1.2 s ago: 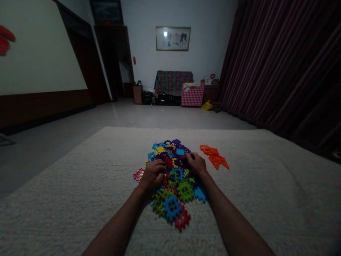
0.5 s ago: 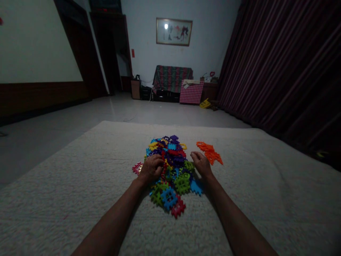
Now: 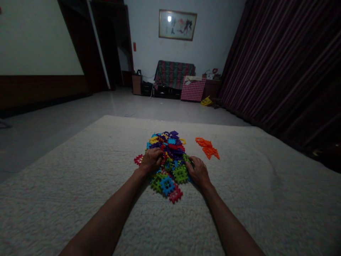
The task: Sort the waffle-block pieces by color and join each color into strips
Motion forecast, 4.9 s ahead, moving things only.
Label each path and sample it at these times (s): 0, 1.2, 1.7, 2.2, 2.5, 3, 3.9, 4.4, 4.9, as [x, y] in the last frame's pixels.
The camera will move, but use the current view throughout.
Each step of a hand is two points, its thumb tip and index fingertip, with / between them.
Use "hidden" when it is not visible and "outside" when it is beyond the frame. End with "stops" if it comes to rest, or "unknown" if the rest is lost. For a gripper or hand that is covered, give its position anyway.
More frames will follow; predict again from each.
left hand: [160, 157]/[164, 156] [180, 190]/[184, 175] [179, 186]/[184, 175] [178, 184]/[182, 176] [176, 182]/[181, 177] [175, 181]/[182, 176] [161, 146]/[163, 144] [159, 132]/[157, 132] [165, 133]/[165, 133]
right hand: [187, 162]/[188, 159] [190, 162]/[188, 160] [190, 163]/[188, 160] [189, 164]/[185, 159] [188, 165]/[184, 160] [189, 166]/[185, 161] [191, 161]/[189, 157] [174, 134]/[174, 130] [172, 136]/[172, 136]

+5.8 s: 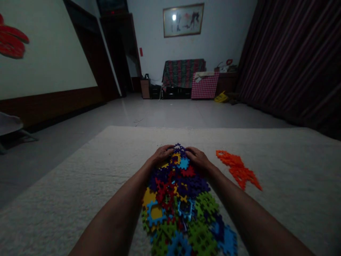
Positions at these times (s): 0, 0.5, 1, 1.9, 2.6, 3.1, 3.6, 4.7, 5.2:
pile of multicolored waffle blocks: [178, 196] [183, 202] [173, 197] [175, 188] [181, 196] [176, 192] [177, 187] [190, 186] [191, 198]
bunch of orange waffle blocks: [239, 169] [239, 169] [230, 166] [230, 165] [230, 163] stops
left hand: [172, 150]/[175, 147] [186, 147]/[187, 146] [202, 171]/[202, 170] [202, 171]/[202, 173] [188, 153]/[190, 148] [158, 156]/[161, 152] [170, 152]/[168, 149] [183, 146]/[180, 145] [177, 150]/[177, 148]
right hand: [185, 152]/[182, 151] [199, 152]/[193, 149] [230, 160]/[232, 157] [231, 165]/[230, 159] [229, 164]/[229, 160] unknown

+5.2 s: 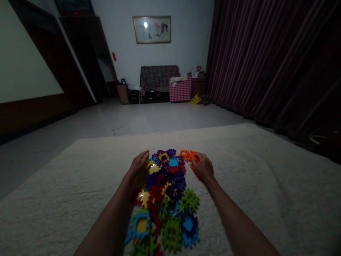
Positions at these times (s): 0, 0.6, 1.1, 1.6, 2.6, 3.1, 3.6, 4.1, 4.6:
pile of multicolored waffle blocks: [164, 196] [171, 198] [168, 200] [169, 195] [172, 194] [171, 193] stops
bunch of orange waffle blocks: [193, 159] [193, 160] [198, 165] stops
left hand: [149, 155]/[150, 153] [150, 169]/[153, 164] [142, 179]/[150, 181] [145, 186]/[151, 180] [146, 187]/[151, 182] [146, 186]/[152, 182] [150, 189]/[154, 183] stops
right hand: [194, 159]/[194, 156] [195, 167]/[193, 163] [159, 220]/[154, 209] outside/[140, 247] [156, 251]/[145, 240] [160, 238]/[154, 232] [159, 241]/[157, 234] [158, 240]/[155, 233] [154, 239]/[152, 231]

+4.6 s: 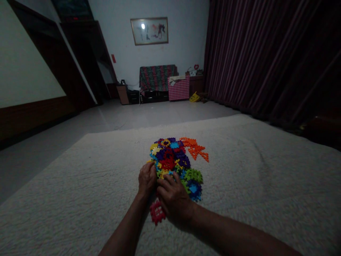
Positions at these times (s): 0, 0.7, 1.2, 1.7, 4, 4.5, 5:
right hand: [159, 198]/[157, 194] [184, 191]/[183, 175] [183, 186]/[186, 165] [179, 194]/[180, 170] [188, 196]/[180, 175] [187, 192]/[179, 174] [186, 189]/[178, 174]

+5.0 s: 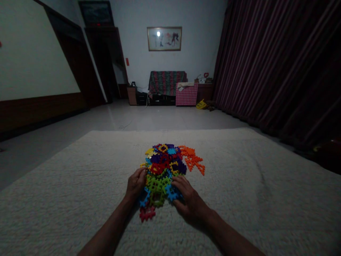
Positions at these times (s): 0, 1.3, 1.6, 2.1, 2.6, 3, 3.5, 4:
left hand: [145, 171]/[147, 169] [147, 174]/[148, 171] [147, 174]/[149, 171] [146, 153]/[147, 154] unknown
right hand: [176, 201]/[170, 184] [175, 200]/[169, 182] [175, 201]/[169, 183] [172, 197]/[170, 173] [168, 165]/[174, 155] [175, 159]/[173, 152] [182, 155]/[178, 148] [184, 154]/[183, 148]

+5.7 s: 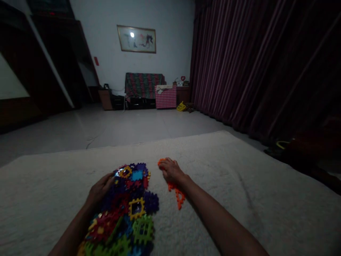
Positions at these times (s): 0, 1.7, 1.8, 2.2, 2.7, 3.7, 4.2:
pile of multicolored waffle blocks: [124, 212] [141, 203] [141, 206] [134, 219] [136, 219] [127, 212] [124, 217]
bunch of orange waffle blocks: [172, 181] hidden hidden [177, 175] [180, 183] [182, 176] [180, 175]
left hand: [113, 178]/[115, 175] [122, 174]/[124, 171] [121, 174]/[123, 170] [121, 175]/[122, 171] [120, 175]/[122, 172] [168, 192]/[169, 192] [172, 194]/[177, 187]

